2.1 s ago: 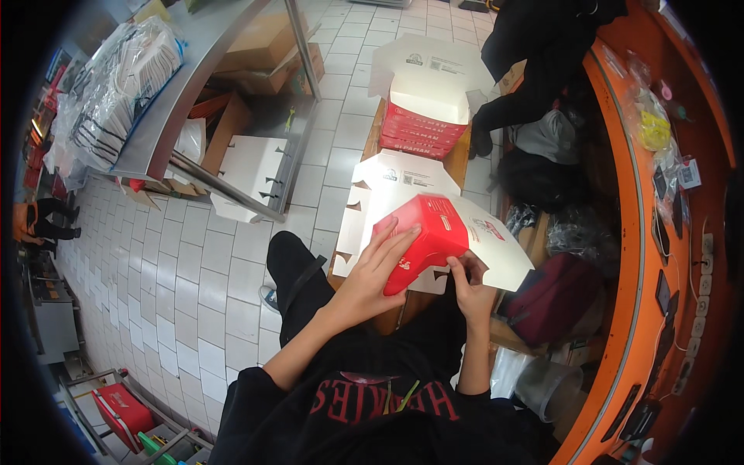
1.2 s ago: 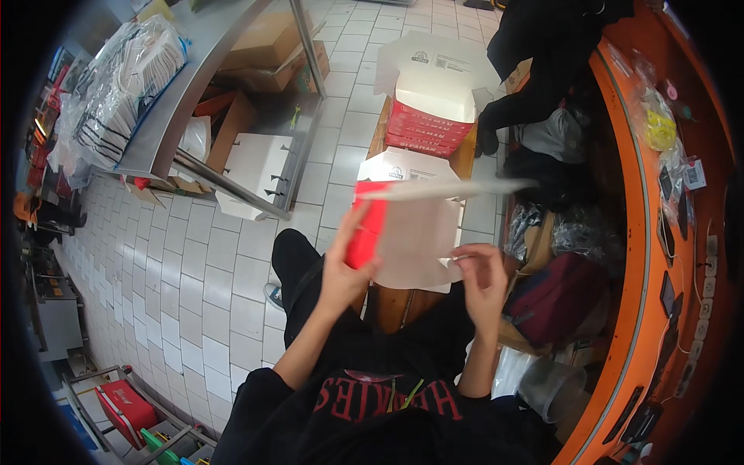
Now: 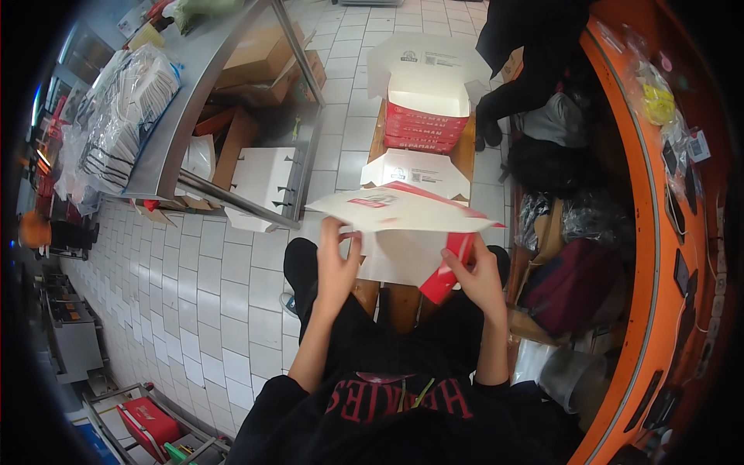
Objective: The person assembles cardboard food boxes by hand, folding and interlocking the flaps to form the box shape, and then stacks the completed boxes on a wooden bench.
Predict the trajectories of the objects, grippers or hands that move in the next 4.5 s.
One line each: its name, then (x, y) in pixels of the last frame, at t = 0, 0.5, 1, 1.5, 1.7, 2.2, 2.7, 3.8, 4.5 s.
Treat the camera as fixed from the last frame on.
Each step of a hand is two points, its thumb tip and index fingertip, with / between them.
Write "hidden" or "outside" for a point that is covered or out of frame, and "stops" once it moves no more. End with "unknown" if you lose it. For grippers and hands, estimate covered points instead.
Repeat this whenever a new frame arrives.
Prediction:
red and white cardboard food box: (413, 238) (393, 213) (362, 228) (367, 230) (377, 231) (390, 225) (393, 222) (400, 230) (399, 229)
left hand: (369, 241)/(362, 220) (372, 217)/(371, 200) (366, 219)/(371, 201) (359, 221)/(363, 197) (369, 232)/(367, 207) (336, 220)/(365, 209) (381, 242)/(367, 217) (399, 233)/(399, 222) (391, 239)/(389, 226)
right hand: (446, 254)/(454, 230) (396, 289)/(400, 234) (419, 294)/(423, 254) (400, 292)/(396, 258) (403, 278)/(402, 246) (415, 273)/(435, 231) (431, 271)/(445, 228) (402, 277)/(434, 226) (409, 276)/(437, 233)

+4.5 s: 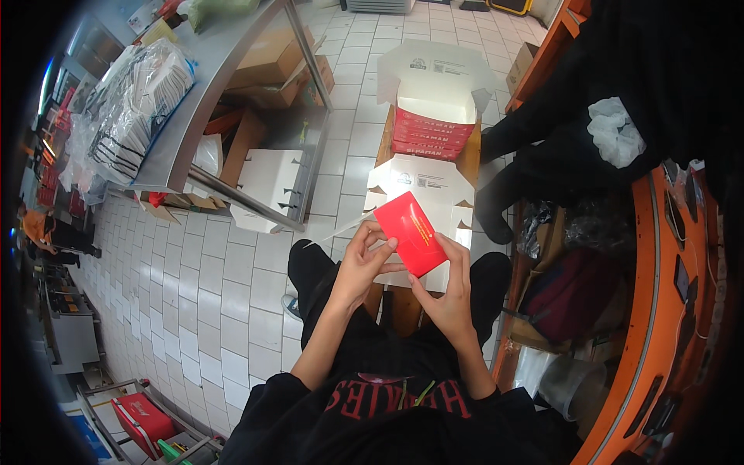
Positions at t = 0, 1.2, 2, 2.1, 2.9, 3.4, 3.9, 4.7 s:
red and white cardboard food box: (405, 230) (451, 90) (440, 89) (432, 86) (444, 91) (464, 90) (458, 88) (441, 88)
left hand: (396, 240)/(394, 228) (403, 105)/(399, 104) (397, 95)/(400, 85) (398, 93)/(402, 85) (420, 98)/(409, 82) (426, 84)/(424, 80) (423, 82)/(418, 78) (328, 228)/(327, 220)
right hand: (413, 276)/(441, 234) (494, 88)/(492, 88) (477, 100)/(474, 106) (478, 100)/(474, 106) (478, 107)/(479, 100) (499, 95)/(493, 90) (496, 96)/(491, 92) (466, 186)/(465, 167)

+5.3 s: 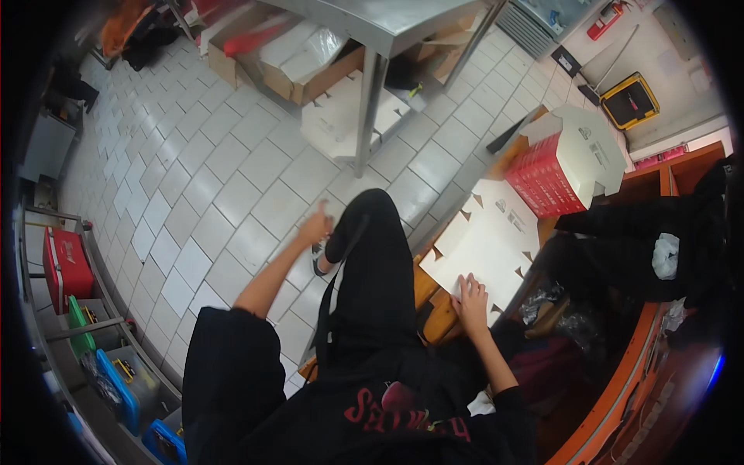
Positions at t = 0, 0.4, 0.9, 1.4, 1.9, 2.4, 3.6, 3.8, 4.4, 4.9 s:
red and white cardboard food box: (485, 248) (486, 251) (499, 250) (491, 250) (485, 258) (488, 255) (522, 259) (521, 265) (545, 298) (544, 294)
left hand: (323, 218)/(316, 203) (222, 98)/(206, 87) (369, 208)/(379, 210) (455, 239)/(473, 247) (469, 259)/(475, 255) (475, 266)/(470, 260) (476, 314)/(481, 256) (476, 320)/(479, 255) (472, 314)/(523, 288) (490, 312)/(537, 285)
right hand: (452, 298)/(462, 275) (476, 288)/(476, 280) (507, 276)/(504, 273) (485, 307)/(479, 287) (486, 318)/(469, 302) (464, 316)/(467, 306) (482, 311)/(483, 311) (492, 305)/(492, 300) (539, 317)/(533, 298) (542, 361)/(541, 357)

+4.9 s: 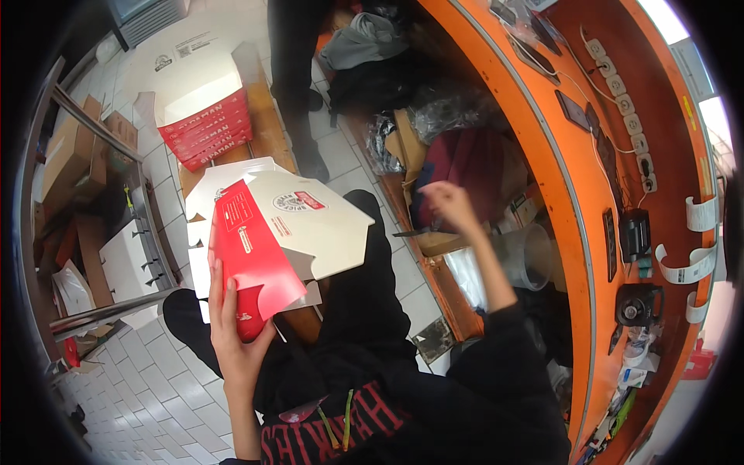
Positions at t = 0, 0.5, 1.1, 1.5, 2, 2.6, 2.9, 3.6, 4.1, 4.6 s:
red and white cardboard food box: (267, 244) (270, 228) (276, 232) (241, 230) (237, 237) (243, 261) (241, 262) (206, 270) (200, 272) (214, 280)
left hand: (264, 320)/(232, 274) (269, 302)/(250, 259) (277, 299)/(244, 246) (266, 303)/(240, 254) (274, 304)/(230, 264) (255, 304)/(205, 257) (175, 317)/(179, 284) (255, 277)/(230, 258) (176, 281)/(171, 264) (197, 279)/(200, 269)
right hand: (437, 198)/(431, 195) (430, 222)/(422, 222) (289, 271)/(274, 254) (306, 234)/(297, 224) (288, 259)/(262, 224) (253, 303)/(246, 289) (348, 240)/(336, 224) (258, 296)/(254, 243) (247, 331)/(211, 316) (266, 322)/(237, 321)

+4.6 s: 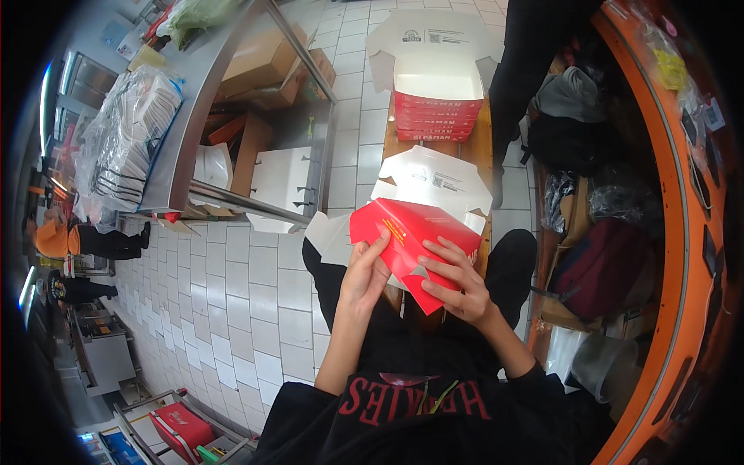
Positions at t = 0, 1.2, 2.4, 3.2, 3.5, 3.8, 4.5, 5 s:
red and white cardboard food box: (405, 242) (381, 252) (375, 224) (387, 232) (378, 251) (382, 264) (454, 187) (463, 58)
left hand: (384, 232)/(390, 225) (375, 244)/(393, 234) (366, 249)/(355, 243) (385, 242)/(395, 227) (372, 250)/(397, 231) (419, 263)/(420, 250) (410, 199)/(406, 177) (398, 80)/(391, 76)
right hand: (429, 297)/(416, 284) (417, 284)/(440, 229) (432, 270)/(442, 229) (422, 273)/(438, 228) (404, 288)/(431, 242) (427, 272)/(441, 249) (521, 211)/(518, 197) (523, 61)/(518, 63)

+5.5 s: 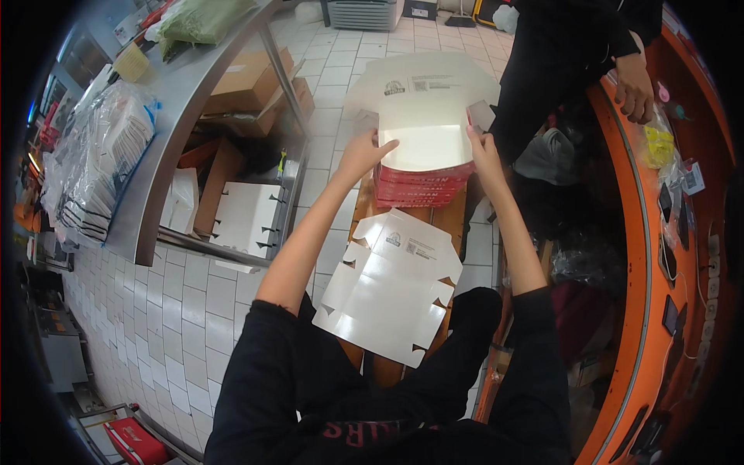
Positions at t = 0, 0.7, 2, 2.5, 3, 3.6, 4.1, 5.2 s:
red and white cardboard food box: (389, 286) (389, 286) (389, 286) (395, 290) (384, 287) (393, 313) (381, 314) (400, 328)
left hand: (385, 139)/(377, 131) (378, 139)/(377, 122) (385, 141)/(380, 120) (337, 293)/(331, 289) (331, 287)/(333, 274) (347, 319)/(352, 303) (372, 319)/(367, 309) (379, 365)/(402, 326)
right hand: (471, 129)/(474, 141) (457, 146)/(469, 142) (474, 138)/(480, 147) (434, 319)/(450, 311) (432, 312)/(438, 306) (445, 320)/(446, 312) (399, 397)/(393, 379) (453, 315)/(441, 297)

